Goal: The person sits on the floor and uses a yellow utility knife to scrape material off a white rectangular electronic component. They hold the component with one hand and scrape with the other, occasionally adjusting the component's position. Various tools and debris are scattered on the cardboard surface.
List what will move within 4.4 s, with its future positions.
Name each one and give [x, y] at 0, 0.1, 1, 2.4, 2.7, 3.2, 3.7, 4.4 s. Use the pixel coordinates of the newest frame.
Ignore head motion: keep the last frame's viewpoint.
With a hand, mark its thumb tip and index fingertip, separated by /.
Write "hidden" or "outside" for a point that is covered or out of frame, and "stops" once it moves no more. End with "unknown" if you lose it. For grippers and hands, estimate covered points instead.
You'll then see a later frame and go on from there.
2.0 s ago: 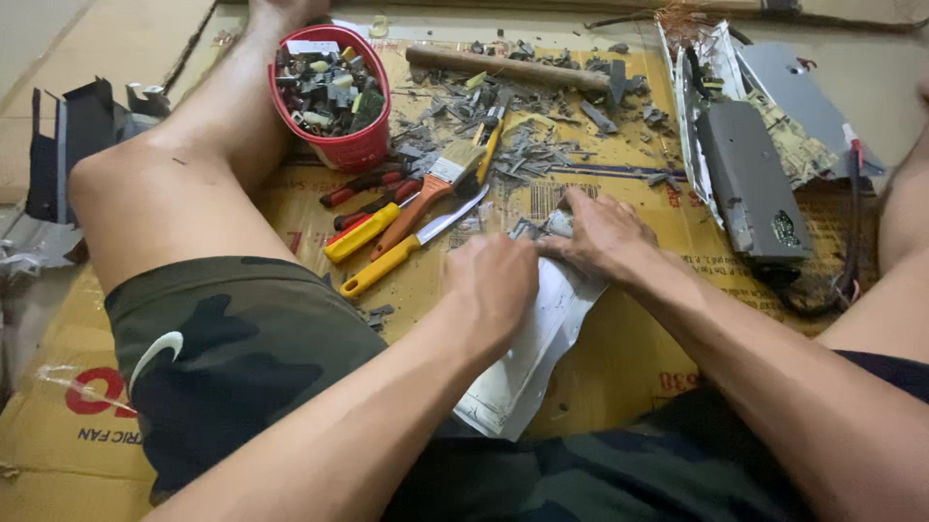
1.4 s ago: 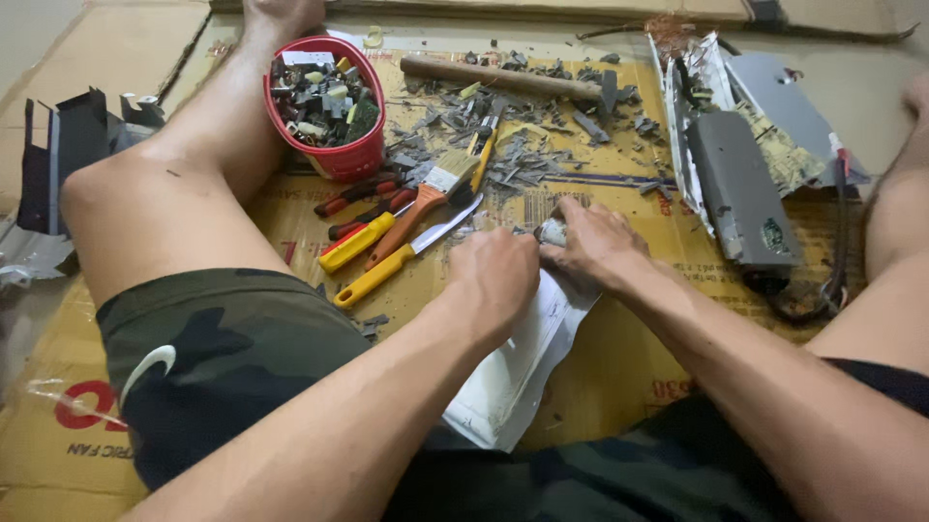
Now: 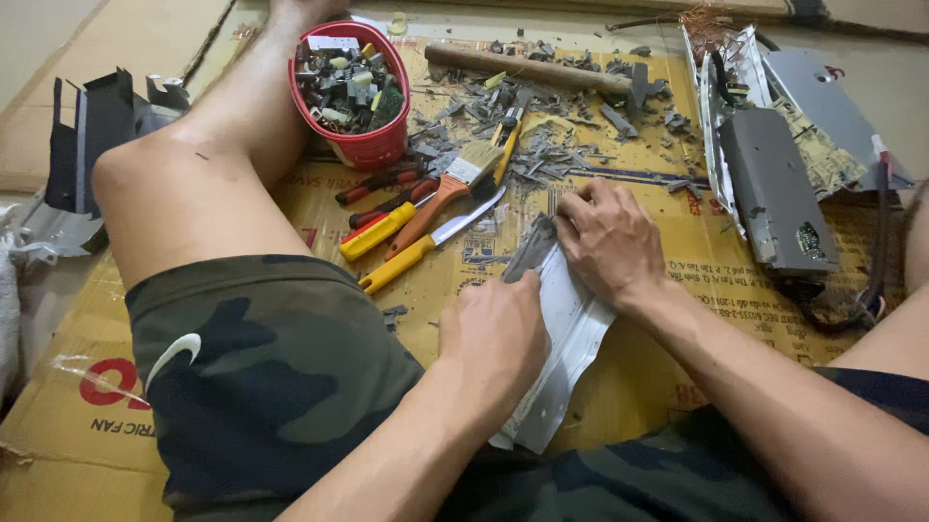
white rectangular metal casing: [559, 328] [558, 329] [554, 329] [621, 296] [620, 301] [621, 298] [617, 297] [610, 295]
yellow-handled knife: [428, 244] [428, 244] [428, 244] [424, 252] [426, 252] [423, 260] [417, 263] [412, 268]
amber-handled screwdriver: hidden hidden [477, 262] [492, 304] stops
left hand: [521, 309]/[530, 294] [521, 308]/[529, 291] [479, 285]/[479, 277] [491, 242]/[465, 256] [493, 239]/[466, 255] [479, 250]/[465, 263] [465, 257]/[458, 264] [465, 269]/[452, 276]
right hand: [559, 217]/[567, 222] [562, 214]/[569, 223] [583, 301]/[668, 261] [626, 266]/[634, 244] [630, 262]/[637, 246] [630, 267]/[639, 249] [631, 265]/[639, 249] [625, 258]/[632, 250]

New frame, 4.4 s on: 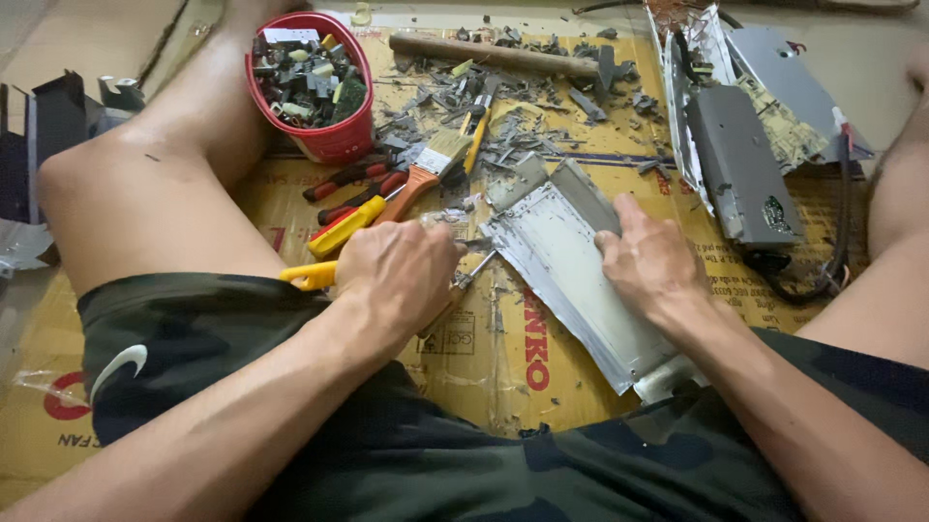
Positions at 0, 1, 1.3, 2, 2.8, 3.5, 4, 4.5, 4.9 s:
yellow-handled knife: [382, 261] [374, 253] [385, 262] [379, 251] [378, 260] [380, 275] [392, 277] [383, 272] [387, 268]
left hand: [435, 258]/[423, 266] [428, 238]/[417, 248] [453, 237]/[427, 259] [432, 240]/[419, 254] [433, 265]/[420, 267] [434, 266]/[421, 278] [460, 271]/[433, 275] [461, 256]/[430, 271] [439, 265]/[430, 282]

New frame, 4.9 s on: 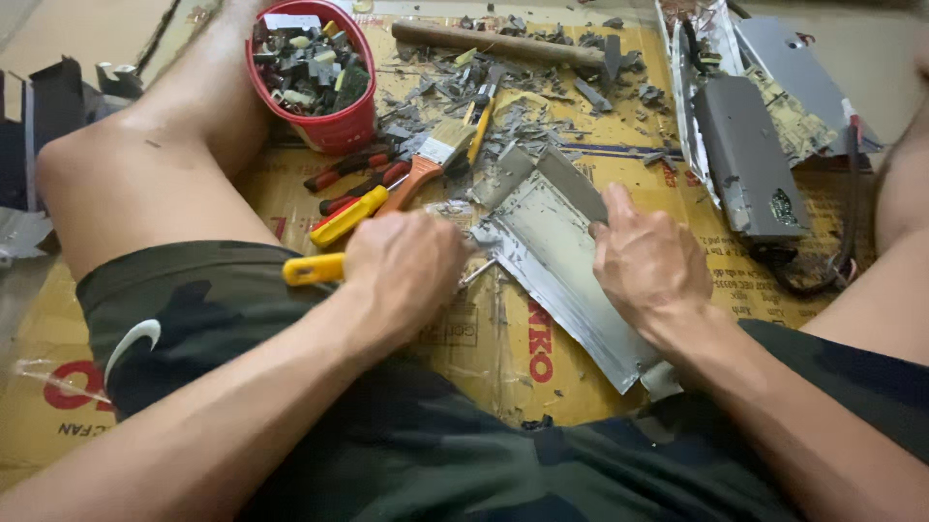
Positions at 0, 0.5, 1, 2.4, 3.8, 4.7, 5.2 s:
white rectangular metal casing: [572, 265] [569, 268] [568, 271] [574, 269] [567, 270] [565, 269] [627, 253]
yellow-handled knife: [388, 260] [395, 252] [389, 254] [397, 253] [400, 262] [410, 270] [375, 228]
left hand: [440, 257]/[431, 275] [448, 241]/[439, 255] [458, 226]/[433, 246] [445, 249]/[435, 260] [440, 234]/[437, 252] [469, 260]/[457, 273] [428, 214]/[419, 201]
right hand: [604, 232]/[606, 217] [601, 237]/[600, 228] [595, 230]/[600, 223] [600, 232]/[605, 229] [602, 231]/[608, 225] [599, 233]/[603, 231] [642, 233]/[666, 209]

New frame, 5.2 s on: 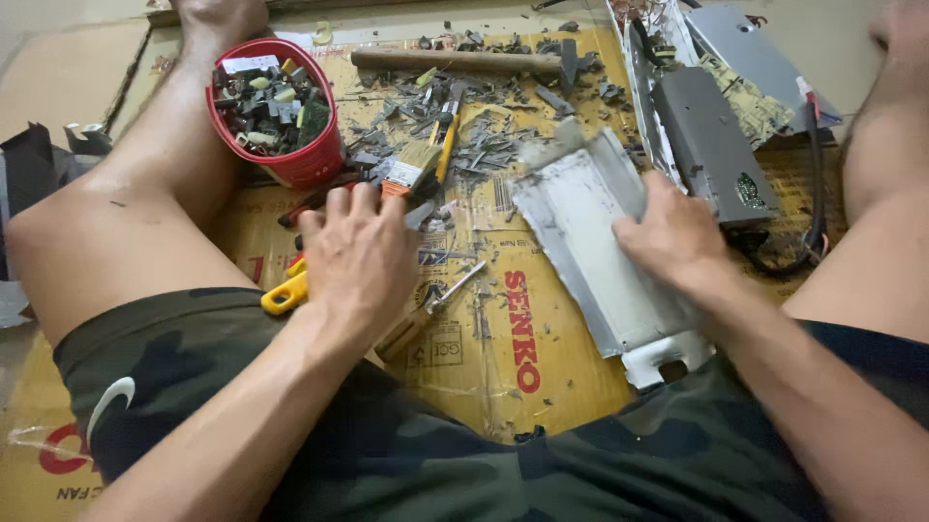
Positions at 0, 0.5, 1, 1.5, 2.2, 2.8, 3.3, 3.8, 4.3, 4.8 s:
white rectangular metal casing: [602, 254] [592, 261] [592, 265] [595, 269] [591, 278] [583, 272] [579, 270] [578, 274] [571, 269] [568, 271]
yellow-handled knife: [345, 258] [357, 257] [357, 257] [357, 257] [357, 257] [357, 257] [357, 257] [357, 257] [357, 257] [380, 250]
orange-handled paintbrush: [396, 186] [396, 186] [399, 189] [524, 244] [499, 178] [474, 156] [470, 184] [414, 158] [397, 183] [397, 183]
left hand: [401, 236]/[392, 224] [436, 301]/[449, 308] [381, 205]/[377, 205] [529, 243]/[517, 249] [498, 201]/[520, 206] [501, 198]/[520, 191] [475, 201]/[479, 194] [410, 200]/[421, 151] [441, 301]/[426, 292] [394, 257]/[376, 246]
right hand: [614, 233]/[636, 207] [611, 233]/[621, 192] [618, 241]/[619, 204] [614, 247]/[604, 205] [593, 247]/[598, 203] [605, 250]/[614, 199] [596, 258]/[604, 211] [595, 256]/[599, 216] [587, 250]/[597, 207] [588, 256]/[594, 210]

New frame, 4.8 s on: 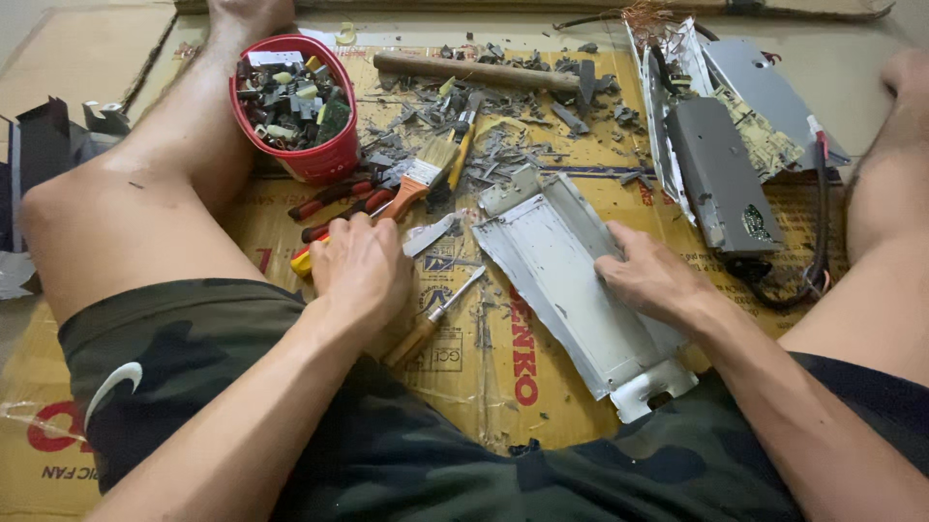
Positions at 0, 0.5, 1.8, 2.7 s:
white rectangular metal casing: [575, 289] [579, 294] [593, 299] [588, 299]
yellow-handled knife: [392, 254] [412, 251] hidden [477, 263]
left hand: [402, 261]/[385, 249] [476, 236]/[460, 245] [511, 224]/[497, 236] [519, 253]/[520, 269]
right hand: [596, 276]/[604, 230] [587, 273]/[604, 232] [604, 278]/[605, 250] [599, 280]/[601, 270]

